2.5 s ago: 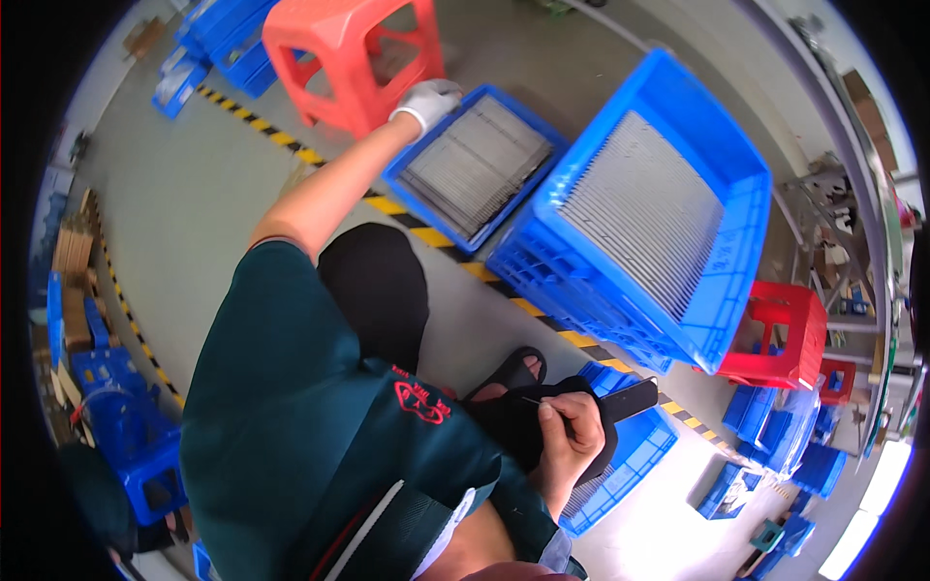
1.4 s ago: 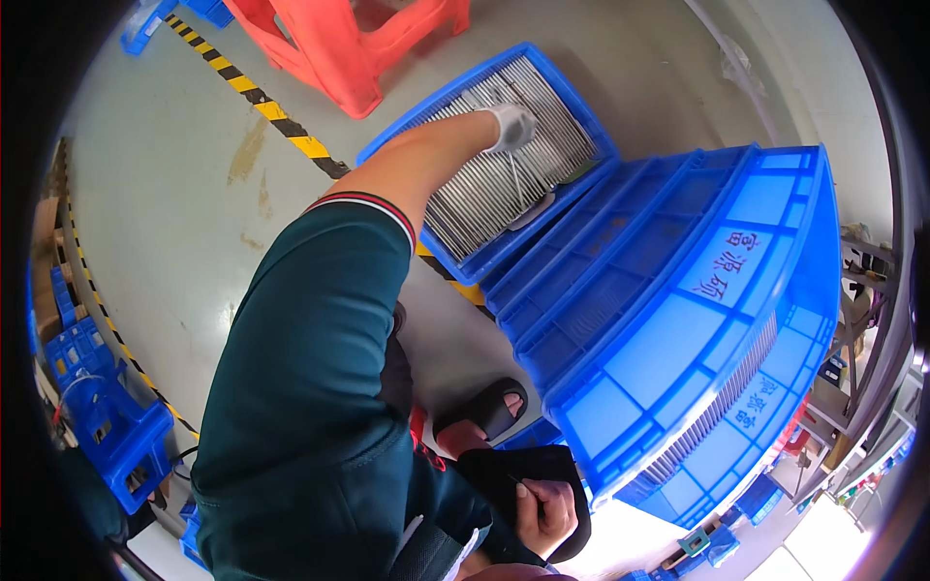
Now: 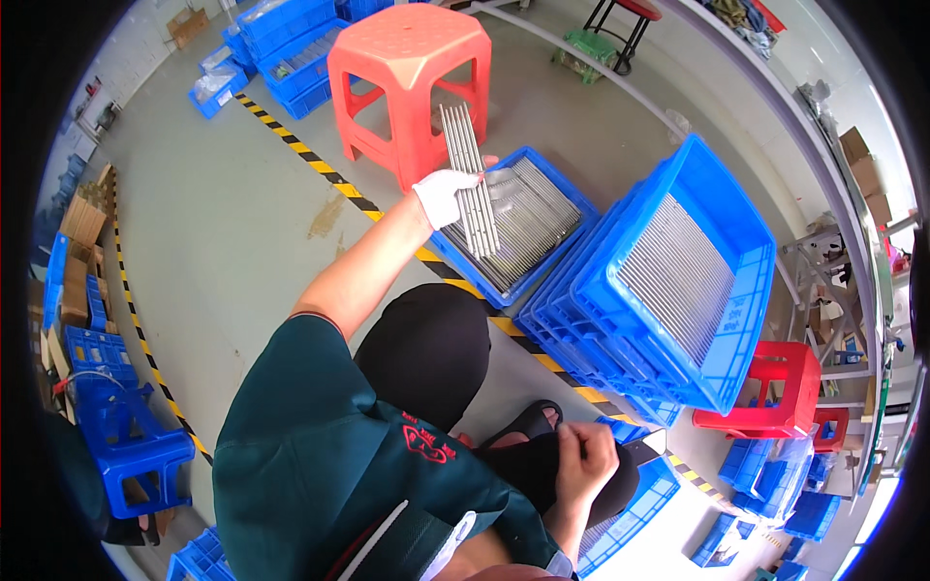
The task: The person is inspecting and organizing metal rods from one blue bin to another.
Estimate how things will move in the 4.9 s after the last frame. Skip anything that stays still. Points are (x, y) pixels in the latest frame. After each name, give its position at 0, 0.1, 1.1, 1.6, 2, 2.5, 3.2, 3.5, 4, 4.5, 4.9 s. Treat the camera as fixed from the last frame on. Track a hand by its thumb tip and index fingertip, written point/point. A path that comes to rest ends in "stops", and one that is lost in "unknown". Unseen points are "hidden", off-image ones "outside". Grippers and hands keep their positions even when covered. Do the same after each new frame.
bundle of metal rods: (469, 180) (477, 178) (504, 435) (499, 444) (514, 440) (523, 418) (508, 393) stops
thin metal pin tool: hidden hidden (596, 359) (545, 363) (563, 352) (593, 340) (545, 383) (544, 384) (539, 385) (535, 386) (543, 384)
left hand: (481, 178)/(499, 163) (489, 174)/(507, 161) (508, 462)/(530, 448) (519, 451)/(537, 458) (529, 449)/(542, 461) (537, 427)/(550, 436) (524, 396)/(543, 392) (522, 398)/(541, 395) (524, 400)/(540, 397) (526, 403)/(539, 398) (529, 401)/(547, 398)
right hand: (567, 427)/(573, 429) (582, 422)/(584, 423) (617, 368)/(610, 359) (569, 359)/(562, 354) (574, 353)/(574, 347) (605, 342)/(605, 335) (558, 384)/(557, 380) (557, 386)/(558, 381) (550, 391)/(554, 387) (545, 394)/(548, 391) (551, 389)/(553, 387)

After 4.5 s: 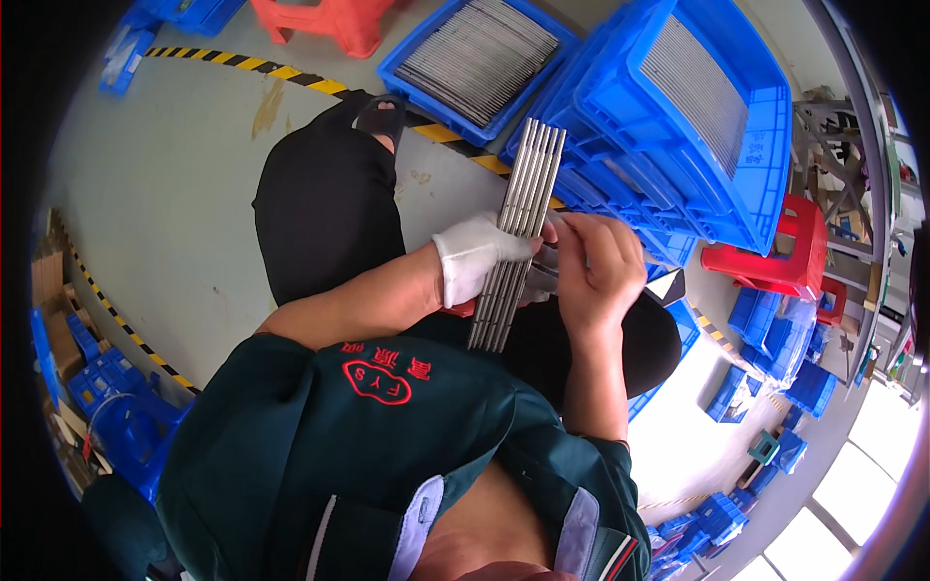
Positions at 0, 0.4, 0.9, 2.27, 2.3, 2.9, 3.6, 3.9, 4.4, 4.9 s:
bundle of metal rods: (517, 235) (521, 233) (518, 235) (523, 239) (523, 239) (520, 233) (518, 233) (518, 233) (509, 217) (495, 203)
thin metal pin tool: (549, 216) (556, 215) (530, 213) (523, 213) (523, 213) (524, 210) (519, 209) (517, 208) (545, 208) (524, 214)
left hand: (539, 241)/(553, 234) (543, 238)/(563, 233) (539, 236)/(550, 233) (538, 243)/(556, 236) (539, 241)/(556, 235) (542, 238)/(553, 236) (541, 236)/(552, 231) (542, 236)/(551, 233) (529, 207)/(543, 205) (503, 172)/(525, 183)
right hand: (562, 226)/(567, 222) (567, 220)/(570, 218) (552, 221)/(554, 213) (549, 219)/(552, 212) (547, 220)/(550, 212) (542, 220)/(548, 212) (537, 219)/(542, 211) (534, 218)/(540, 210) (562, 219)/(566, 213) (542, 221)/(548, 218)

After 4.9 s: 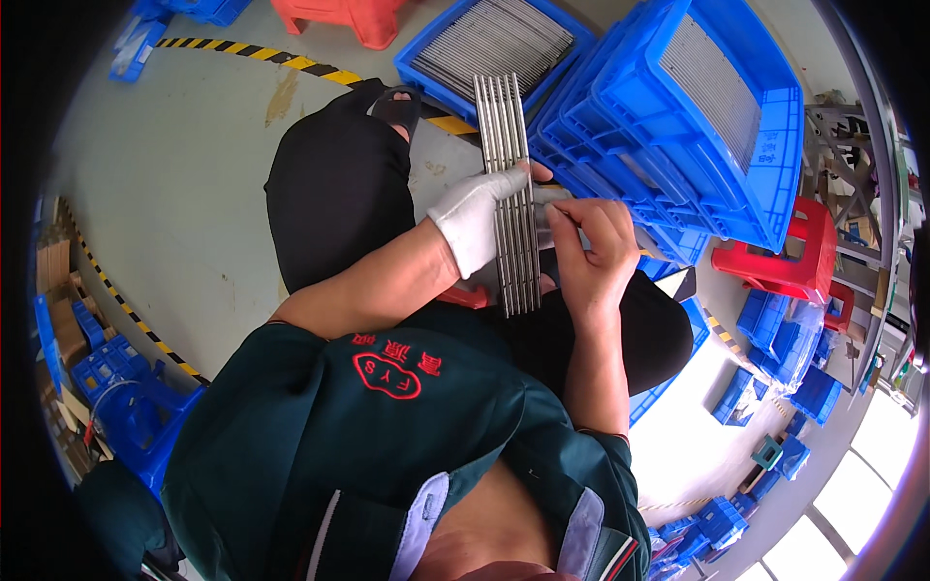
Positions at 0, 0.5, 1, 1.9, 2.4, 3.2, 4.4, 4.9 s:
thin metal pin tool: (539, 205) (529, 206) (528, 208) (522, 212) (521, 211) (521, 214) (510, 213) (513, 211)
left hand: (518, 164)/(540, 175) (518, 166)/(537, 177) (522, 169)/(538, 180) (525, 170)/(544, 182) (528, 170)/(549, 182) (534, 171)/(557, 184) (531, 169)/(552, 181) (530, 167)/(552, 177)
right hand: (557, 213)/(563, 210) (546, 214)/(552, 209) (547, 216)/(552, 213) (543, 219)/(547, 214) (540, 220)/(546, 214) (541, 221)/(548, 210) (529, 219)/(534, 210) (530, 219)/(537, 210)

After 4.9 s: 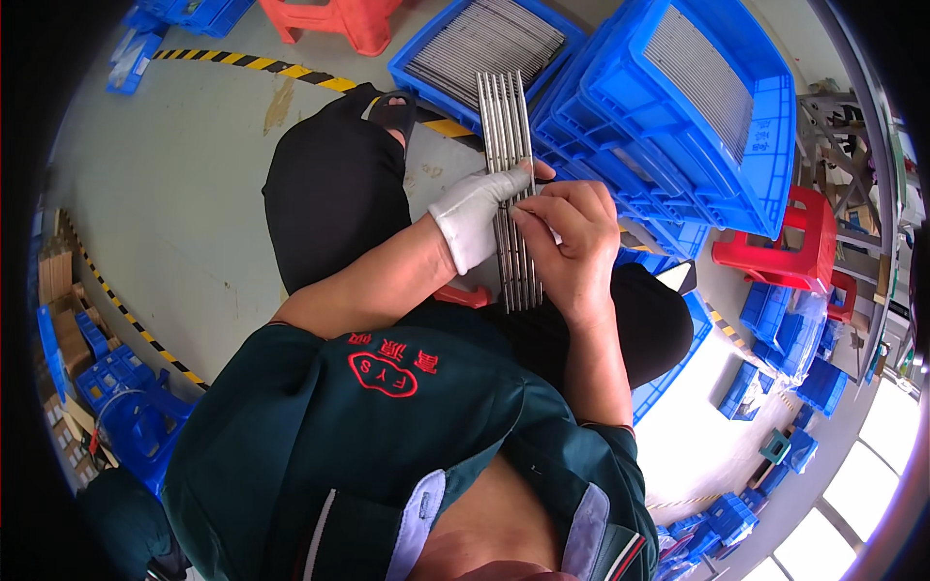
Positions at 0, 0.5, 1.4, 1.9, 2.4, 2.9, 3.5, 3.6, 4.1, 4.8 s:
bundle of metal rods: (513, 192) (510, 193) (490, 174) stops
thin metal pin tool: (507, 208) (519, 204) (532, 220) (525, 219) (520, 220) (520, 220) (512, 224) stops
left hand: (524, 164)/(546, 173) (519, 162)/(538, 171) (508, 146)/(519, 143) stops
right hand: (525, 215)/(531, 205) (538, 214)/(545, 204) (547, 228)/(554, 221) (543, 224)/(547, 217) (538, 227)/(544, 218) (539, 229)/(545, 218) (529, 231)/(534, 221) stops

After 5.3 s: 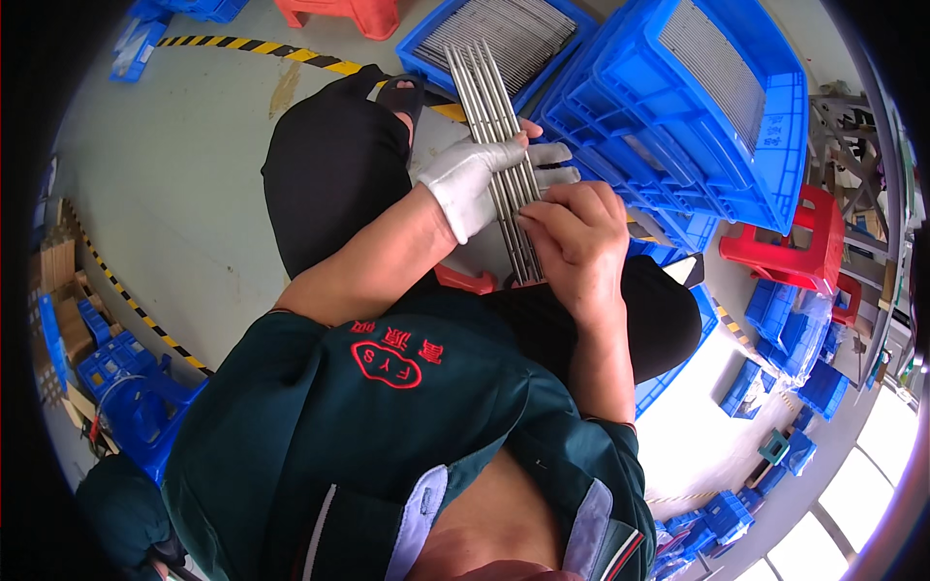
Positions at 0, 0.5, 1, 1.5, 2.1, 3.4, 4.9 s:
bundle of metal rods: (501, 161) (495, 157) (497, 153) (492, 152) (487, 149) (709, 28) (710, 34)
thin metal pin tool: (513, 215) (512, 211) (519, 207) (499, 213) (571, 233) (640, 282) (625, 285)
left hand: (521, 134)/(535, 130) (516, 130)/(532, 125) (521, 131)/(533, 124) (516, 128)/(525, 124) (505, 107)/(502, 124) (727, 50)/(718, 35) (737, 87)/(729, 52)
right hand: (536, 223)/(537, 210) (533, 216)/(536, 204) (535, 215)/(540, 202) (521, 219)/(522, 208) (583, 243)/(592, 237) (640, 292)/(656, 285) (626, 294)/(639, 286)

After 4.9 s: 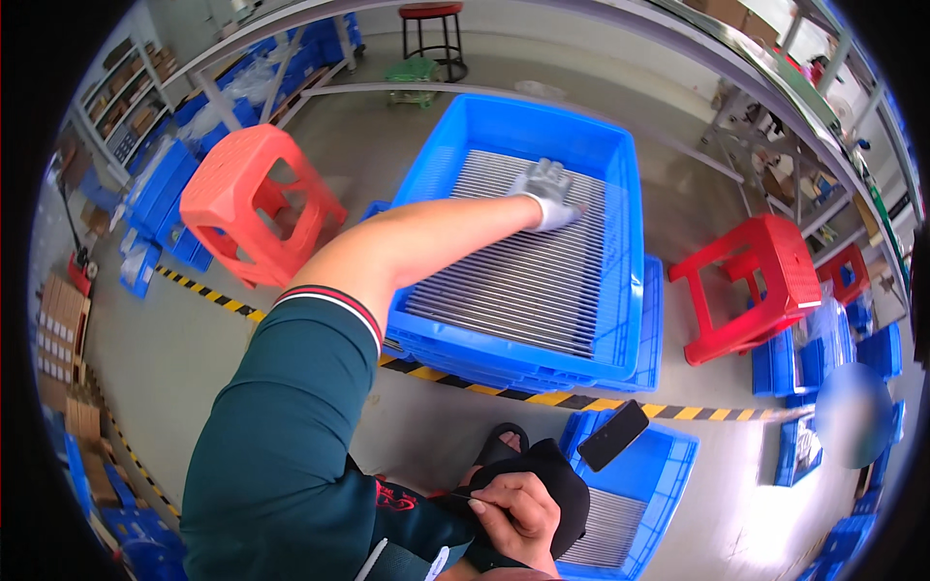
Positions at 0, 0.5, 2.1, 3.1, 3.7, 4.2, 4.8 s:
bundle of metal rods: hidden hidden hidden (380, 319) (352, 268) (343, 317) (386, 470)
thin metal pin tool: (462, 497) (493, 491) (487, 450) (482, 461) (472, 468) (483, 465) (395, 378)
left hand: (583, 205)/(566, 172) (466, 88)/(471, 62) (400, 312)/(400, 314) (390, 314)/(388, 315) (353, 274)/(361, 266) (335, 303)/(345, 279) (391, 460)/(418, 451)
right hand: (471, 503)/(476, 495) (503, 495)/(511, 491) (493, 452)/(498, 444) (492, 464)/(493, 456) (484, 472)/(486, 466) (494, 467)/(497, 467) (426, 386)/(418, 377)

